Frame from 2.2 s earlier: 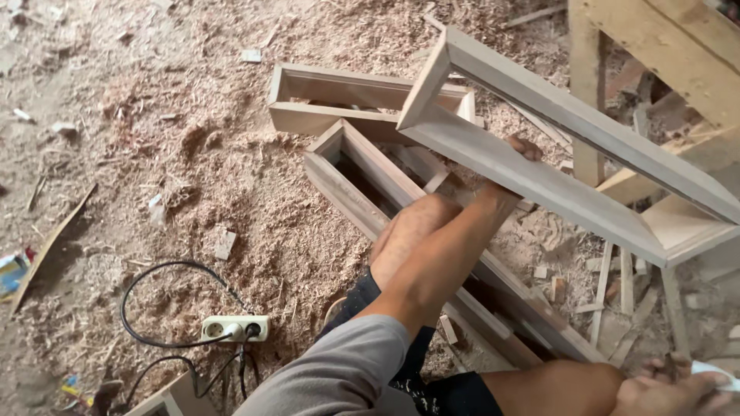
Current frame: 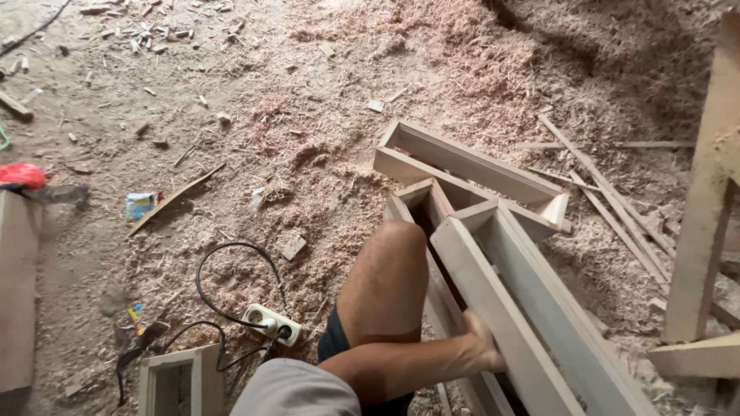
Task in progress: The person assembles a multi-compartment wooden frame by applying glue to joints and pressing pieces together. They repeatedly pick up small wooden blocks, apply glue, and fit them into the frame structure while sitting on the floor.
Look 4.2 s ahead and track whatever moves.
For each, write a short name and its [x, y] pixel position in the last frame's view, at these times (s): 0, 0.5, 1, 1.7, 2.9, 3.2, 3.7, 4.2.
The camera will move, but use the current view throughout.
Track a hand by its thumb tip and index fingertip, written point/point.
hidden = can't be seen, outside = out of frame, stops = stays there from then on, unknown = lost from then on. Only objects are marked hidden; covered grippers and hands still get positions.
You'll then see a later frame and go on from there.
long rectangular wooden frame: [530, 318] [514, 325] [510, 338] [518, 352] stops
small white glue bottle: hidden hidden hidden [531, 321] [526, 309] [532, 305] [527, 302] [448, 194]
left hand: [498, 317]/[503, 331] [476, 327]/[480, 341] [548, 413]/[536, 412] [544, 335]/[550, 325] [538, 316]/[530, 304] [546, 317]/[539, 298] [535, 311]/[532, 294] [462, 189]/[460, 189]

